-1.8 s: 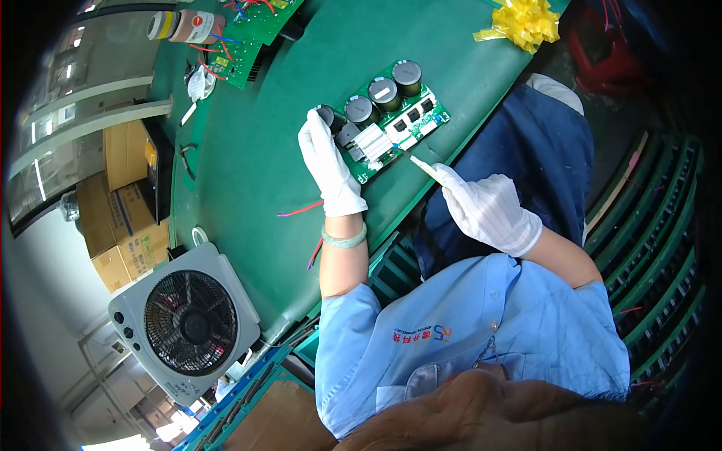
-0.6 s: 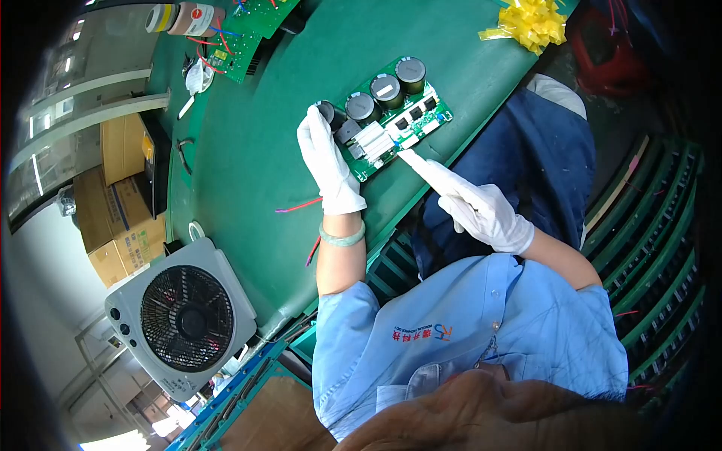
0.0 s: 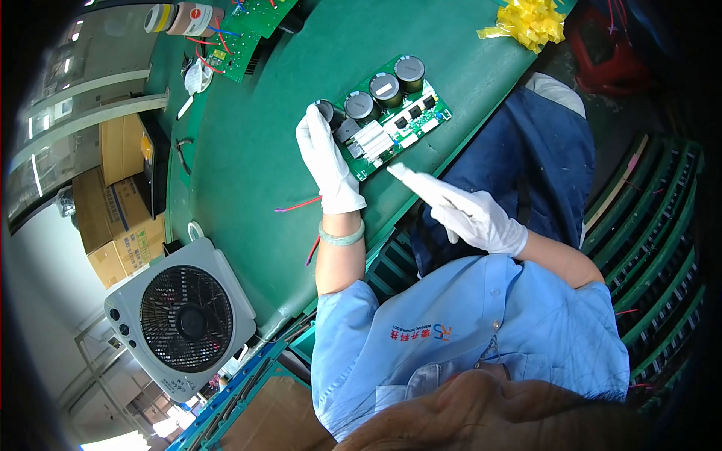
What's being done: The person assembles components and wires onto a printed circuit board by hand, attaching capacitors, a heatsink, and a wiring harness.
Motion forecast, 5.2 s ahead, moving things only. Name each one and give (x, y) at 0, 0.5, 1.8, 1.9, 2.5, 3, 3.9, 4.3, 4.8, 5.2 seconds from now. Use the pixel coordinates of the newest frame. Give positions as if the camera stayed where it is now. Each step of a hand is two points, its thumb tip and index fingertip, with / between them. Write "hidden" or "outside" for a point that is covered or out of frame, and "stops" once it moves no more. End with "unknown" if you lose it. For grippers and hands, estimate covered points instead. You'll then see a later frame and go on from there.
blade knife with white wrapped handle: (404, 176) (410, 163) (410, 166) (410, 200) (450, 186) (459, 214) (449, 137) (441, 132) (443, 143) (457, 127)
strip of yellow tape: (412, 113) (412, 111) (411, 118) (412, 119) (418, 135) (415, 124) stops
left hand: (311, 112)/(320, 108) (313, 112)/(320, 108) (305, 107)/(325, 101) (305, 106)/(325, 100) (321, 120)/(324, 105) (313, 123)/(312, 108) (323, 107)/(323, 100) stops
right hand: (442, 216)/(428, 183) (443, 207)/(431, 171) (446, 195)/(428, 168) (449, 208)/(419, 186) (468, 199)/(466, 187) (465, 202)/(462, 199) (455, 141)/(458, 127) (449, 137)/(462, 131) (455, 141)/(463, 134) (465, 133)/(464, 115)

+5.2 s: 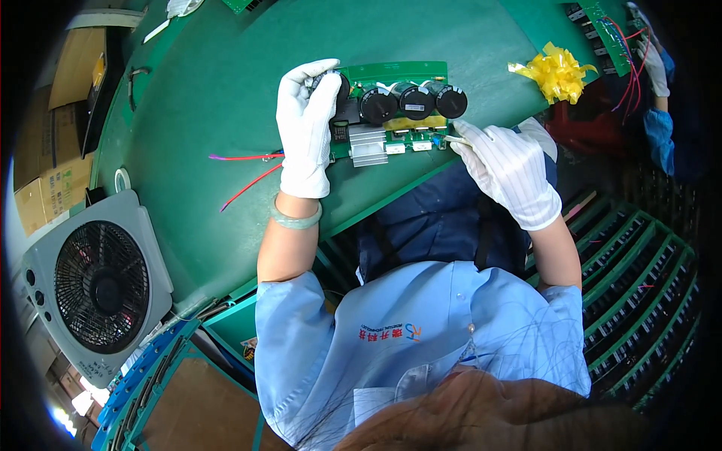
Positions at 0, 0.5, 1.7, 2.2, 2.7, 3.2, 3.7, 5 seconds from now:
blade knife with white wrapped handle: (458, 140) (464, 142) (428, 170) (426, 188) (447, 175) (475, 129) (476, 116) hidden
strip of yellow tape: (415, 123) hidden hidden hidden hidden (423, 127) (424, 129) (434, 128)
right hand: (464, 148)/(470, 131) (471, 149)/(473, 132) (437, 176)/(436, 163) (436, 186)/(431, 173) (456, 182)/(457, 167) (484, 145)/(485, 130) (476, 128)/(481, 107) (459, 133)/(478, 131)

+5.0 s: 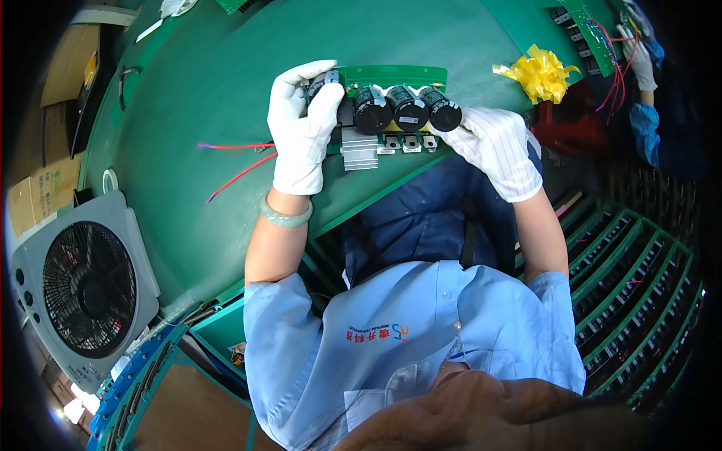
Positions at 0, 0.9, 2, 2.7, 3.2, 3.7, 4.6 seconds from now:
green circuit board with capacitors, heatsink and wires: (382, 114) (371, 104) (359, 102) (357, 101) (299, 57) (296, 52) (272, 46)
strip of yellow tape: (417, 129) (543, 99) hidden hidden hidden hidden hidden
left hand: (337, 85)/(320, 65) (320, 65)/(314, 61) (287, 73)/(292, 63) (305, 71)/(302, 63) (293, 89)/(245, 70) (278, 78)/(246, 55) (261, 70)/(239, 58)
right hand: (442, 133)/(460, 131) (544, 94)/(556, 107) (437, 84)/(446, 70) (435, 85)/(446, 68) (439, 83)/(447, 74) (439, 81)/(447, 67) (439, 81)/(447, 58)

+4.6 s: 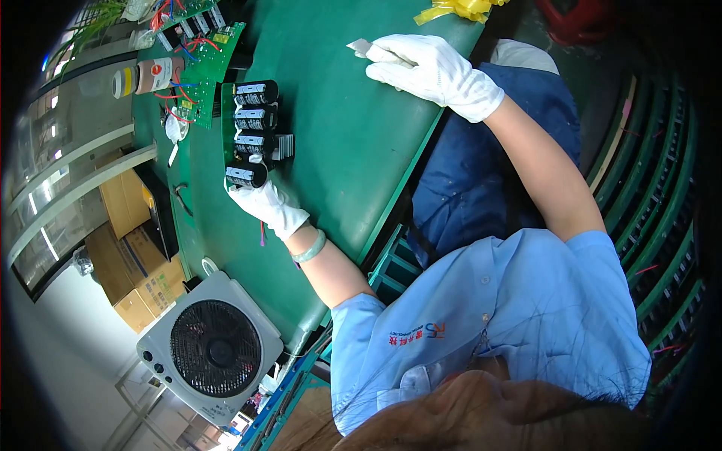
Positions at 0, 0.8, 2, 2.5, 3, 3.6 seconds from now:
green circuit board with capacitors, heatsink and wires: (253, 132) (253, 132) (250, 133) (242, 144) (238, 143) (215, 157)
blade knife with white wrapped handle: (378, 53) (378, 53) (379, 53) (378, 55) (408, 54) (351, 152)
left hand: (256, 153)/(238, 153) (255, 154)/(237, 154) (248, 157)/(236, 163) (236, 169)/(229, 176) (243, 173)/(231, 177) (245, 188)/(227, 187)
right hand: (377, 74)/(368, 50) (376, 77)/(374, 51) (376, 77)/(375, 50) (376, 76)/(377, 56) (387, 52)/(383, 45) (319, 143)/(317, 154)

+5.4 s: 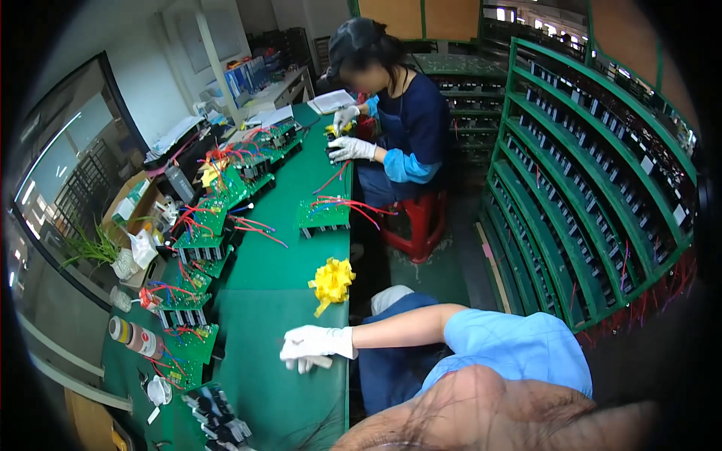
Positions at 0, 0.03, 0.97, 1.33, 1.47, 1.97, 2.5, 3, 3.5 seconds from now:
green circuit board with capacitors, heatsink and wires: (217, 417) (218, 415) (257, 391) (278, 392) (277, 390) (282, 386) (281, 387) (290, 386) (291, 385)
blade knife with white wrapped handle: (314, 360) (312, 351) (323, 331) stops
left hand: (226, 437)/(224, 437) (226, 435)/(224, 436) (259, 427)/(247, 411) (263, 423)/(270, 418) (266, 412)/(261, 411) (259, 408)/(253, 405) (264, 408)/(250, 403) (272, 411)/(264, 408) (275, 413)/(275, 414)
right hand: (284, 357)/(286, 360) (285, 350)/(288, 353) (306, 325)/(299, 326) stops

